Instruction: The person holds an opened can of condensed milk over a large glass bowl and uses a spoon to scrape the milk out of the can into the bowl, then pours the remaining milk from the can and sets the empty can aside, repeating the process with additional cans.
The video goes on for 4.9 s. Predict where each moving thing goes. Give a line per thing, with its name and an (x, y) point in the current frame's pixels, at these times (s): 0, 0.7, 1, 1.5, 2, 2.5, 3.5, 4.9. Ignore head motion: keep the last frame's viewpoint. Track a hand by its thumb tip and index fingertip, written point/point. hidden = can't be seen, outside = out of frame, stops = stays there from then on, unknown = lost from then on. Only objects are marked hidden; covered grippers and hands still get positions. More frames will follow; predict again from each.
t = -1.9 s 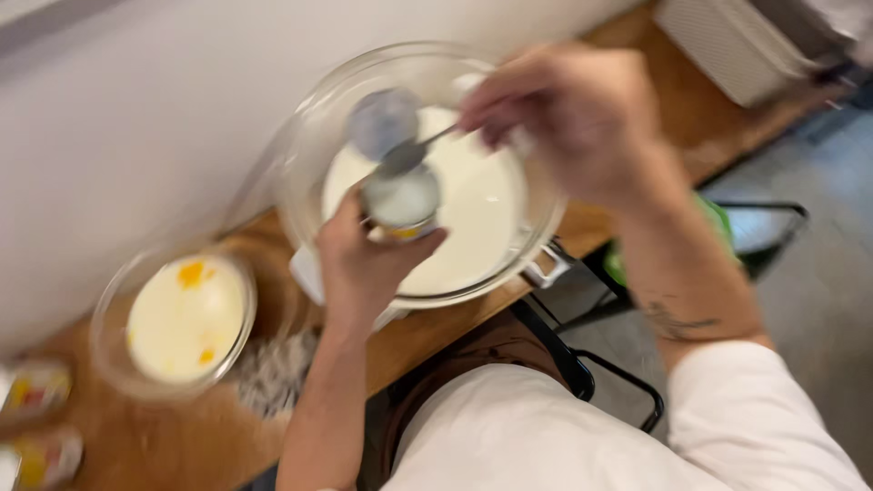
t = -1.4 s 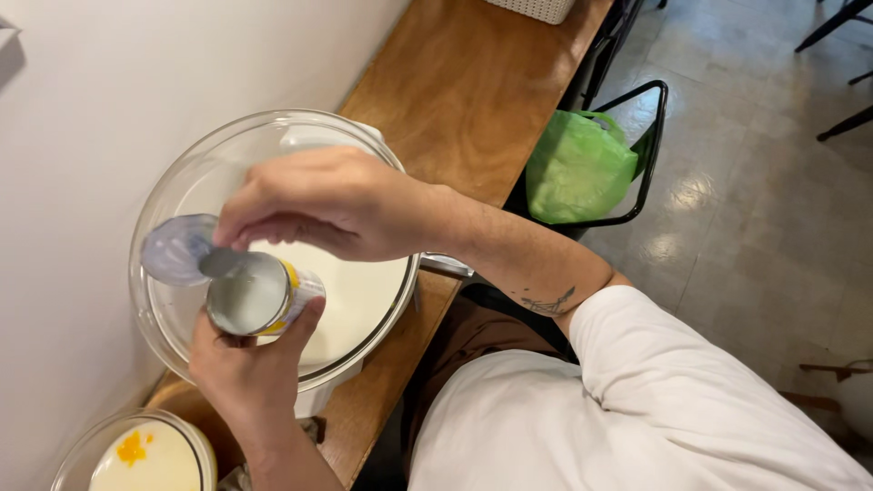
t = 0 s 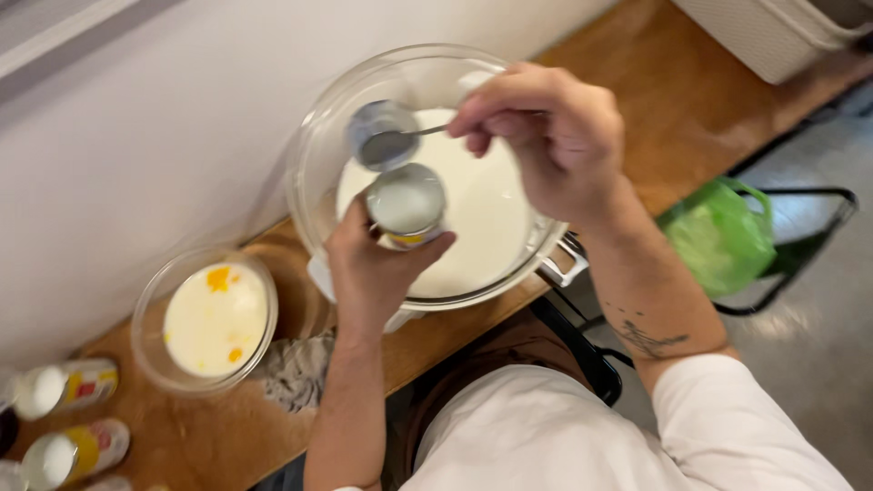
opened yellow-and-white milk can with attached lid: (406, 209) (411, 199) (411, 197) (412, 195) (410, 193) (411, 188) (401, 198) (391, 200)
metal spoon: (436, 130) (437, 163) (456, 89) (472, 73) (448, 118) (459, 84) (476, 109) (457, 142)
left hand: (451, 235)/(400, 187) (453, 229)/(397, 176) (451, 226)/(397, 173) (454, 224)/(395, 172) (453, 221)/(394, 171) (453, 216)/(394, 166) (446, 226)/(399, 181) (441, 231)/(397, 191)
right hand: (504, 100)/(491, 97) (463, 132)/(452, 134) (513, 64)/(519, 58) (550, 61)/(559, 53) (499, 91)/(514, 83) (540, 82)/(543, 67) (495, 120)/(496, 106) (465, 132)/(456, 119)

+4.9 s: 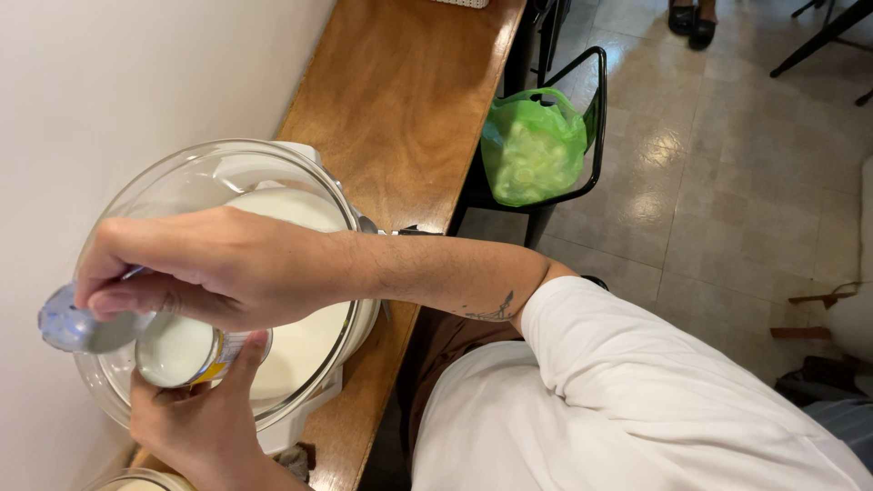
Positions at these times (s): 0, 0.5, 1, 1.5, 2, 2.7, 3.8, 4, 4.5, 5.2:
opened yellow-and-white milk can with attached lid: (191, 349) (193, 341) (191, 354) (188, 352) (190, 346) (193, 349) (198, 327) stops
metal spoon: (120, 314) (93, 303) (136, 333) (105, 319) (121, 323) (129, 337) (92, 253) (93, 256) (173, 311) (159, 226)
left hand: (265, 336)/(193, 336) (263, 331)/(184, 332) (260, 333)/(186, 335) (263, 334)/(186, 338) (261, 334)/(181, 335) (260, 328)/(185, 319) (253, 327)/(167, 319) stops
right hand: (116, 303)/(103, 295) (112, 295)/(110, 280) (129, 349)/(120, 334) (125, 313)/(117, 303) (126, 306)/(102, 294) (136, 341)/(110, 326) (129, 225)/(166, 182) (124, 228)/(162, 185) (177, 289)/(193, 267) (192, 168)/(216, 154)

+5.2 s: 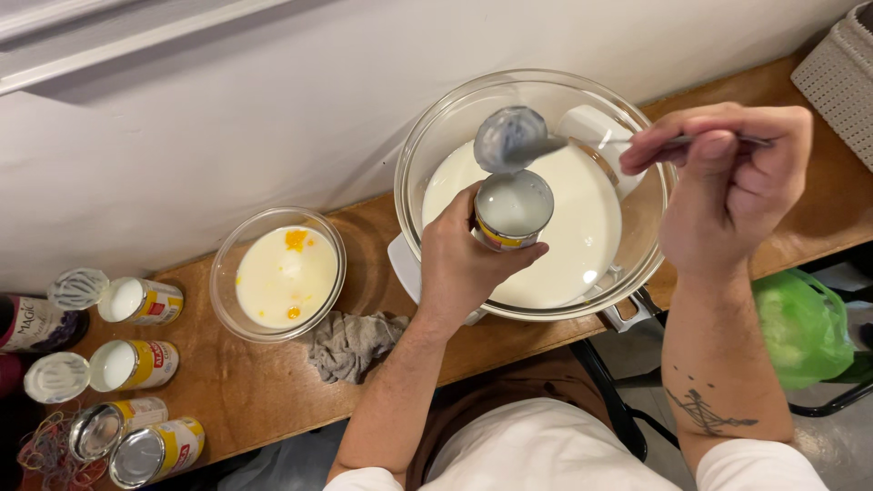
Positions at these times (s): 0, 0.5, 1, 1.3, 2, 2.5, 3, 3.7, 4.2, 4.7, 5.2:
metal spoon: (617, 142) (596, 129) (561, 189) (630, 105) (619, 133) (585, 170) (639, 119) (610, 122) (590, 126) (587, 130) (649, 96)
right hand: (724, 136)/(719, 135) (689, 104)/(680, 108) (600, 158)/(601, 150) (722, 128)/(739, 111) (690, 126)/(720, 123) (645, 160)/(653, 157) (740, 132)/(749, 120) (697, 119)/(695, 113) (676, 88)/(673, 89) (644, 84)/(641, 89) (734, 98)/(729, 94)

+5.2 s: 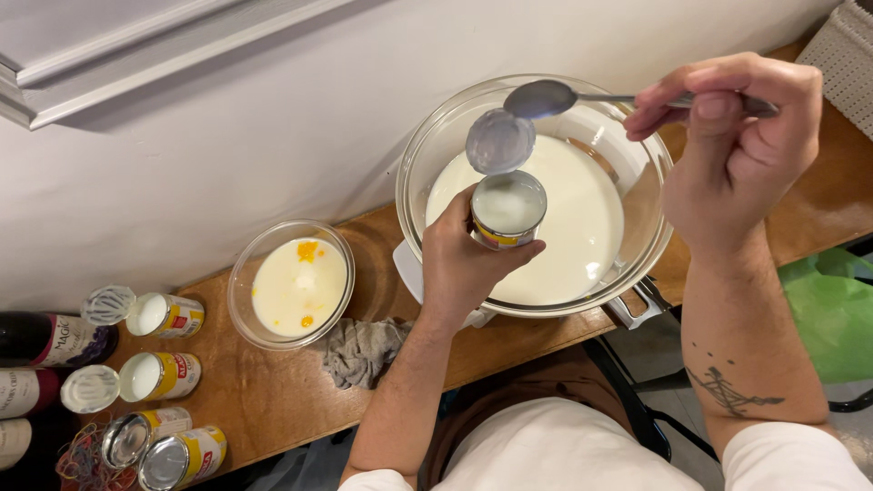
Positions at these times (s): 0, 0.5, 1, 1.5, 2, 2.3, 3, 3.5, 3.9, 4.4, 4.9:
metal spoon: (628, 98) (565, 159) (544, 197) (547, 183) (530, 178) (530, 176) (529, 191) (531, 172) (526, 193) (534, 171) (537, 188)
left hand: (541, 246)/(495, 186) (543, 247)/(500, 187) (543, 246)/(507, 193) (543, 252)/(509, 199) (542, 249)/(494, 192) stops
right hand: (708, 95)/(706, 91) (609, 123)/(607, 120) (542, 156)/(536, 149) (536, 142)/(529, 134) (536, 138)/(527, 138) (540, 130)/(532, 129) (534, 140)/(524, 138) (536, 128)/(528, 129) (531, 139)/(522, 139) (541, 126)/(535, 130) (532, 129)/(525, 134)

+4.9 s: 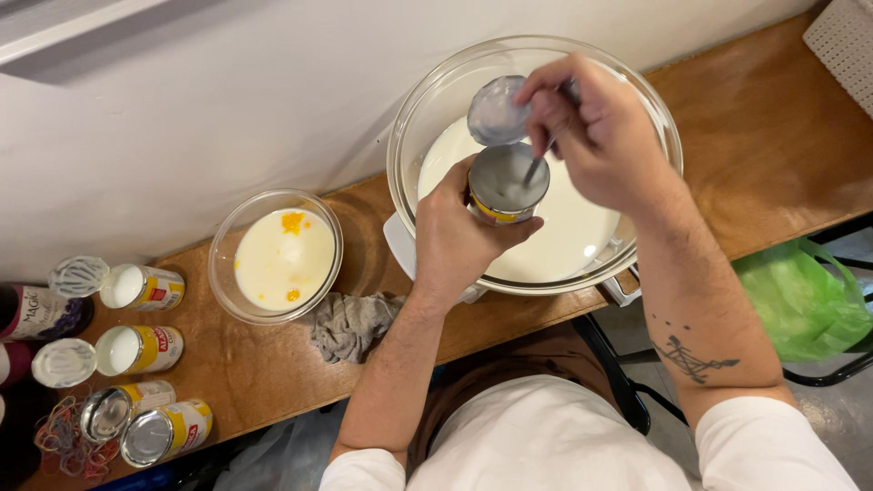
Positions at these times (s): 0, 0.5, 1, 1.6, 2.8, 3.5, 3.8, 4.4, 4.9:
opened yellow-and-white milk can with attached lid: (507, 184) (507, 184) (507, 182) (494, 181) (491, 190) (485, 192) (481, 191) (503, 190) (508, 189)
metal spoon: (539, 157) (525, 137) (543, 145) (518, 137) (527, 142) (549, 172) (534, 179) (533, 156) (550, 158)
left hand: (538, 225)/(497, 164) (539, 222)/(498, 162) (539, 219)/(495, 160) (531, 213)/(486, 157) (535, 223)/(495, 177) (536, 221)/(490, 176) (528, 224)/(484, 180) (540, 225)/(494, 164) (539, 227)/(494, 167)
right hand: (536, 92)/(528, 97) (534, 84)/(524, 87) (529, 88)/(523, 93) (498, 131)/(502, 125) (517, 131)/(525, 116) (523, 142)/(524, 124) (514, 131)/(516, 121) (531, 115)/(533, 109) (549, 96)/(550, 103)

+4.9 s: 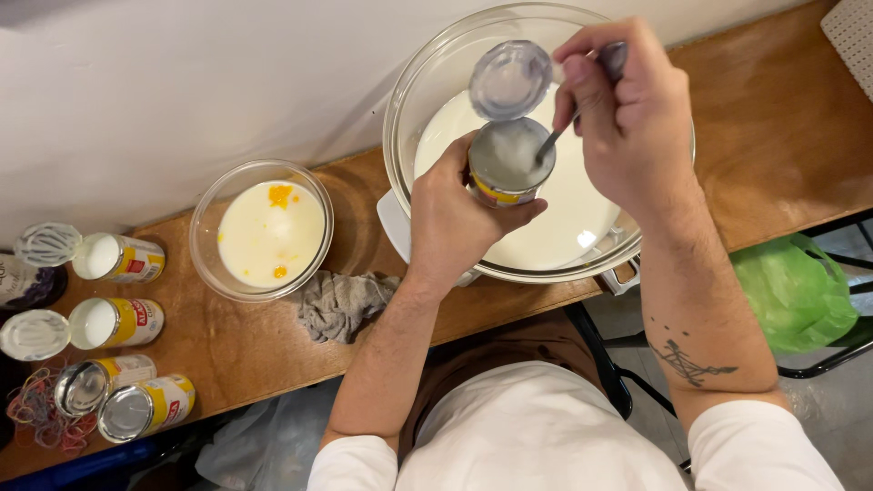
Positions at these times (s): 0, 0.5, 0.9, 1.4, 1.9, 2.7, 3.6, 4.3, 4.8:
metal spoon: (558, 131) (565, 134) (572, 143) (562, 147) (558, 144) (572, 140) (561, 136) (557, 131) (553, 120)
right hand: (562, 61)/(562, 69) (609, 109)/(627, 101) (594, 136)/(629, 131) (585, 138)/(620, 128) (587, 131)/(624, 124) (604, 131)/(638, 126) (604, 107)/(627, 106) (564, 112)/(573, 88) (539, 103)/(537, 81)

